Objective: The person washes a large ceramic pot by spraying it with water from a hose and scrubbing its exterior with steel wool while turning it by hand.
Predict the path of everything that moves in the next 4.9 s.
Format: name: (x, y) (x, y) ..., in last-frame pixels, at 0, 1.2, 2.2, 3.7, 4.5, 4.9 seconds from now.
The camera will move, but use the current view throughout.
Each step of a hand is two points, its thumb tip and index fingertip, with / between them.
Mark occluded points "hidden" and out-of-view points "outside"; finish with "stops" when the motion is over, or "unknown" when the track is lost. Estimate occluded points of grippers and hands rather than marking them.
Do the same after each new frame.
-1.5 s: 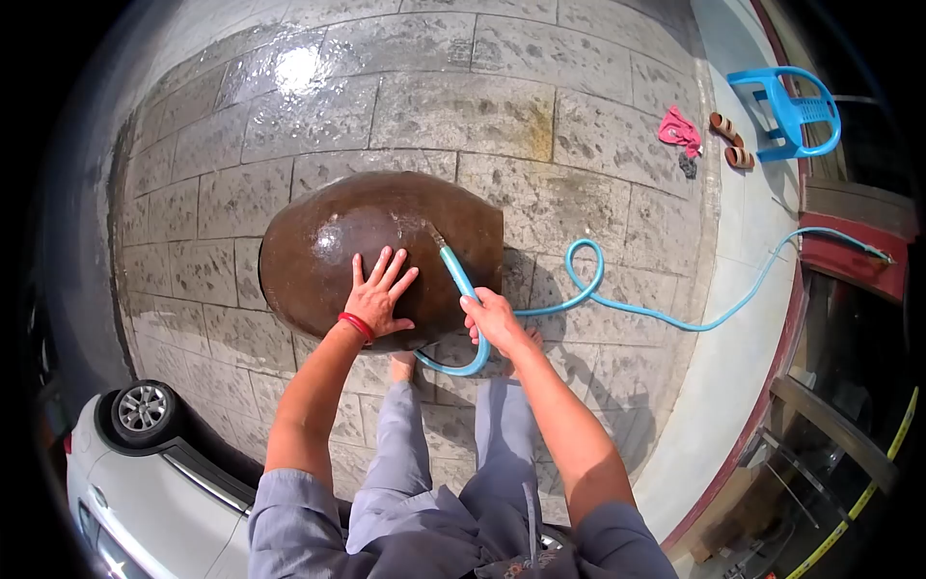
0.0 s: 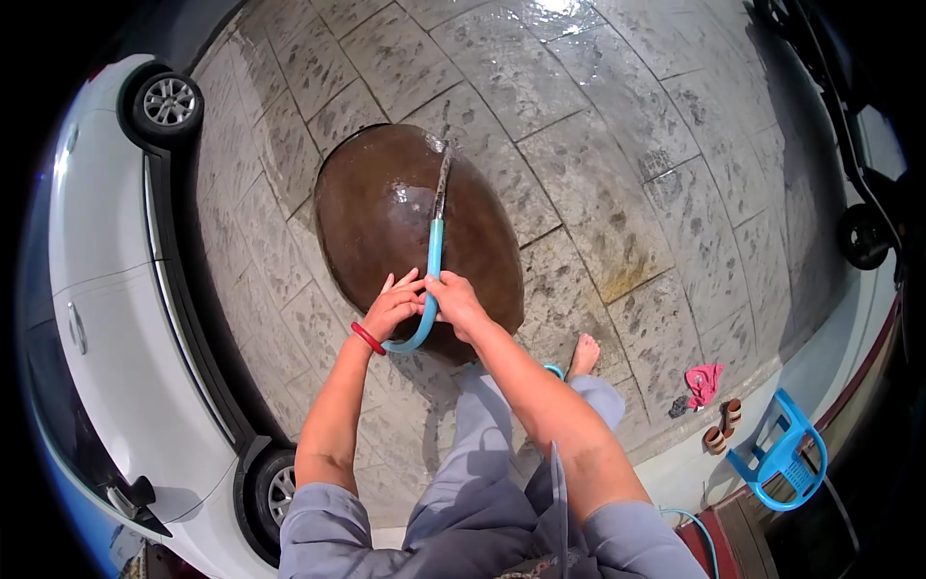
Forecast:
large brown ceramic pot: (414, 234) (392, 244) (444, 223) (448, 243) (382, 240) (372, 244)
light blue water hose: (430, 307) (369, 312) (338, 293) stops
steel wool scrubber: (679, 407) (679, 407) (679, 407) (664, 377) (391, 205) (396, 204)
left hand: (415, 308)/(425, 308) (336, 331)/(331, 337) (440, 269)/(411, 230) (397, 238)/(369, 221) (421, 258)/(393, 241) (405, 266)/(388, 250)
right hand: (428, 276)/(422, 285) (443, 310)/(438, 271) (471, 297)/(478, 262) (660, 378)/(664, 374) (407, 230)/(398, 210) (405, 226)/(404, 205)

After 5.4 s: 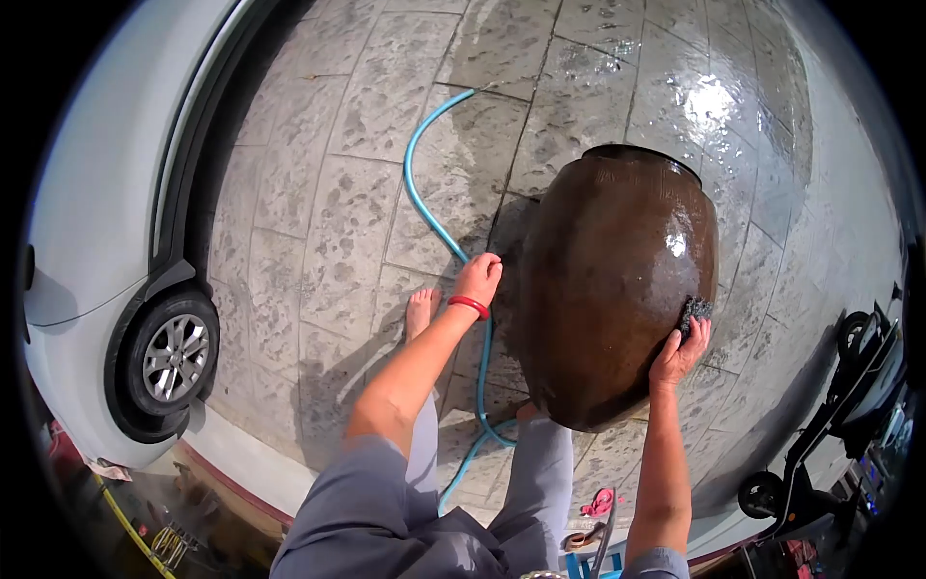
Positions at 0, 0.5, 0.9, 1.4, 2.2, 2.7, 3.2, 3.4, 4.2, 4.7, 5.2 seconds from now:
large brown ceramic pot: (615, 285) (609, 278) (608, 279) (607, 279) (673, 325) (662, 331) (671, 341) (673, 337) (685, 325) (677, 312) (681, 312)
light blue water hose: (414, 197) (414, 197) (415, 202) (427, 227) (584, 303) (612, 390) (633, 404) (621, 423) (643, 320) (646, 307) (628, 316)
steel wool scrubber: (696, 314) (716, 333) (709, 328) (698, 322) (755, 365) (742, 360) (763, 373) (771, 377) (783, 352) (791, 282) (800, 312)
left hand: (498, 265)/(496, 261) (417, 217)/(411, 207) (431, 219)/(426, 213) (430, 247)/(436, 236) (611, 338)/(600, 336) (609, 430)/(595, 420) (635, 432)/(628, 412) (683, 374)/(681, 359) (663, 337)/(665, 323) (675, 328)/(677, 317) (670, 336)/(669, 324)

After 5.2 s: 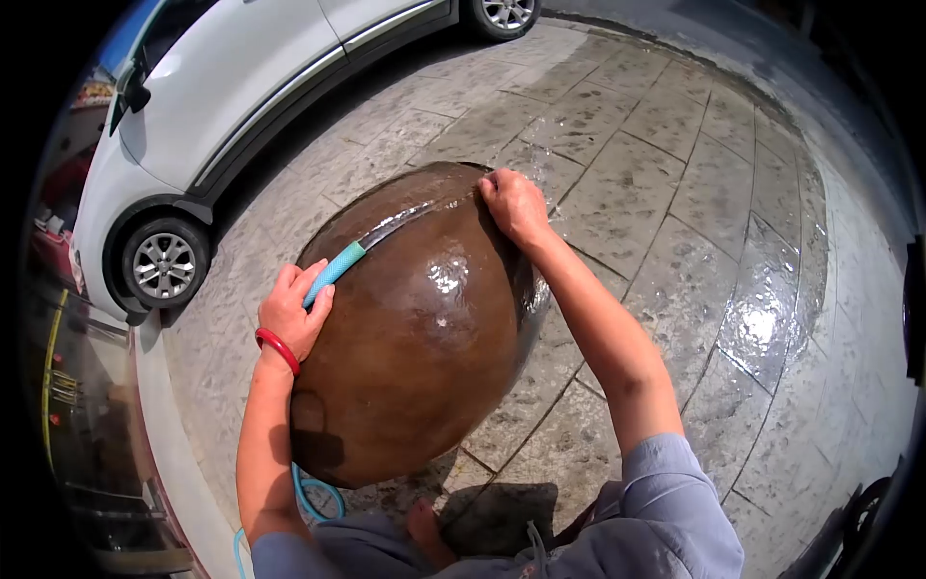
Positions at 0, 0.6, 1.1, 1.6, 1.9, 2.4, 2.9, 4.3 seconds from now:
large brown ceramic pot: (412, 321) (431, 328) (433, 315) (430, 322) (422, 323) (426, 320) (427, 318) (428, 331)
light blue water hose: (324, 278) (317, 285) (310, 287) (310, 271) (311, 257) (311, 254) (330, 258) (332, 234)
steel wool scrubber: (488, 179) (547, 217) (494, 180) (530, 236) (545, 234) (485, 223) (529, 217) (470, 268)
left hand: (327, 289)/(324, 266) (318, 295)/(318, 270) (314, 296)/(314, 269) (309, 285)/(309, 261) (308, 268)/(305, 246) (312, 267)/(308, 246) (319, 273)/(327, 245) (325, 253)/(324, 231)
right hand: (482, 182)/(493, 185) (542, 216)/(547, 224) (503, 190)/(498, 179) (523, 238)/(532, 228) (531, 231)/(543, 236) (477, 226)/(491, 224) (521, 221)/(530, 223) (471, 277)/(480, 263)

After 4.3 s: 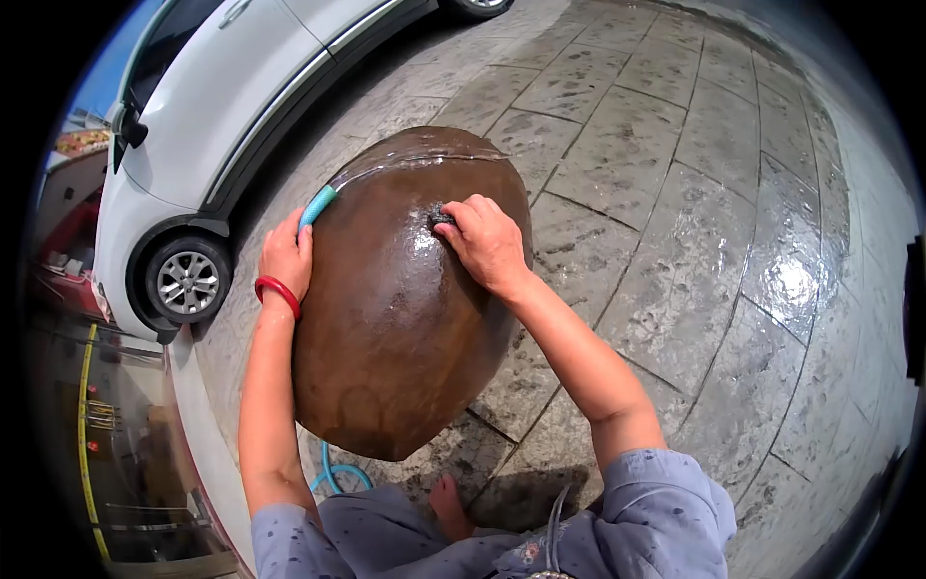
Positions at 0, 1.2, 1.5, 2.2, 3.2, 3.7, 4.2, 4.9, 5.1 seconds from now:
large brown ceramic pot: (409, 289) (400, 287) (413, 280) (405, 282) (370, 317) (367, 324) (333, 351) (324, 348) (316, 345)
light blue water hose: (313, 211) (311, 215) (309, 216) (312, 217) (302, 321) (301, 362) stops
steel wool scrubber: (440, 220) (475, 168) (449, 185) (533, 189) (386, 181) (418, 169) (294, 275) (280, 234) (261, 375)
left hand: (308, 229)/(305, 210) (301, 233)/(301, 215) (299, 231)/(299, 214) (303, 229)/(302, 212) (296, 336)/(294, 327) (299, 339)/(308, 331) (290, 357)/(304, 341) (273, 361)/(274, 342) (272, 355)/(277, 334)
right hand: (443, 228)/(449, 213) (465, 176)/(478, 179) (447, 190)/(464, 189) (528, 184)/(536, 193) (382, 187)/(393, 170) (412, 174)/(424, 158) (297, 276)/(292, 267) (273, 242)/(285, 231) (262, 377)/(264, 369)

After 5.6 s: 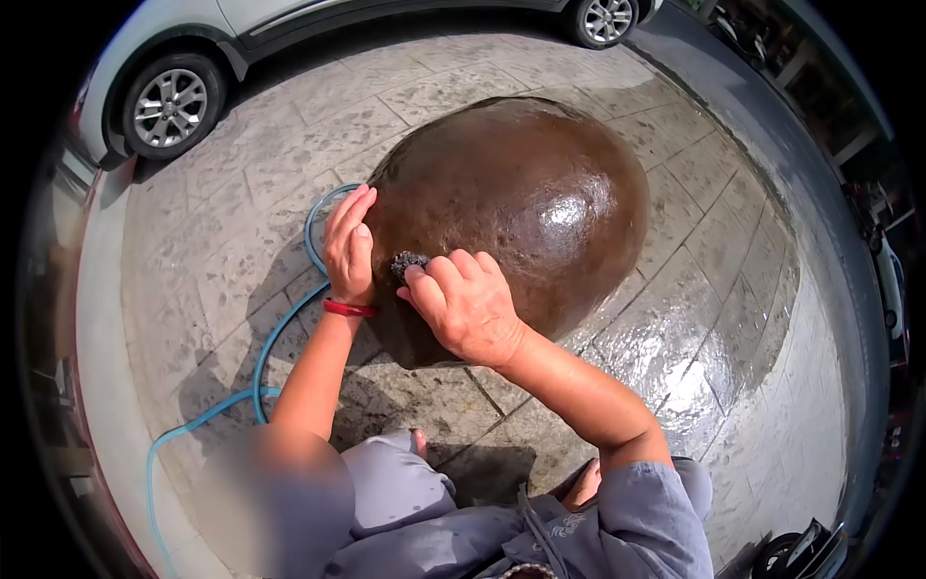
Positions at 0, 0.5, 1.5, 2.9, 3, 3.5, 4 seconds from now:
large brown ceramic pot: (503, 224) (514, 226) (506, 200) (517, 186) (522, 189) (557, 199) (555, 197)
steel wool scrubber: (408, 268) (518, 238) (577, 213) (611, 169) (614, 179) (631, 153) (627, 158)
left hand: (359, 226)/(372, 195) (342, 201)/(356, 178) (396, 121)/(379, 108) (406, 117)/(384, 105) (402, 118)/(381, 106) (484, 102)/(465, 84) (476, 104)/(460, 84)
right hand: (418, 295)/(421, 278) (520, 257)/(534, 249) (573, 224)/(585, 222) (614, 171)/(607, 175) (617, 182)/(612, 184) (632, 158)/(633, 162) (628, 164)/(630, 166)

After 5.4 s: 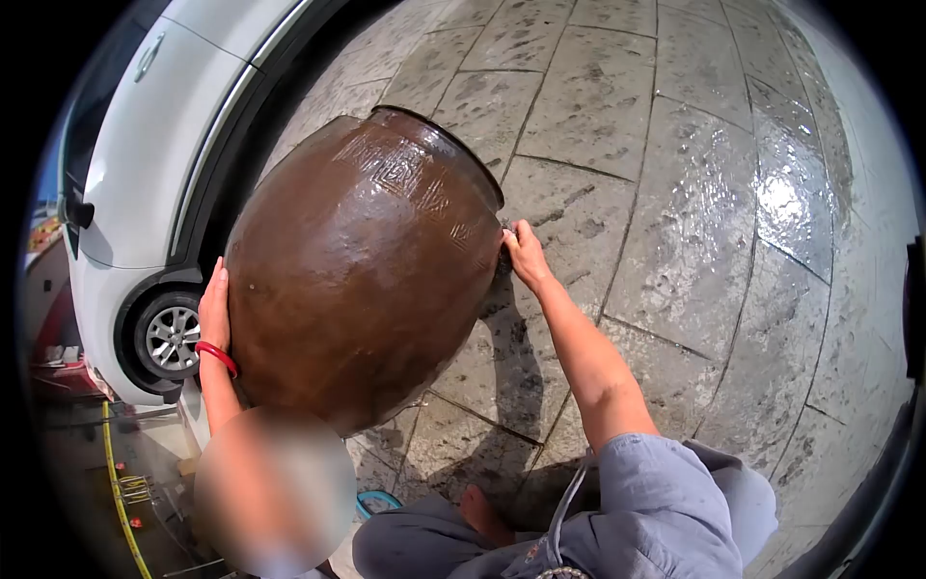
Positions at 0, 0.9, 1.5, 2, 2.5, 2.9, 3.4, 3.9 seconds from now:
large brown ceramic pot: (362, 269) (360, 269) (362, 262) (365, 264) (366, 270) (359, 281) (365, 275) (322, 310)
steel wool scrubber: (505, 230) (451, 206) (499, 215) (488, 194) (452, 181) (453, 228) (363, 247) (389, 149)
right hand: (502, 230)/(510, 229) (448, 220)/(460, 208) (493, 214)/(497, 207) (485, 200)/(484, 197) (452, 186)/(455, 180) (446, 235)/(459, 226) (359, 265)/(374, 255) (384, 155)/(401, 140)

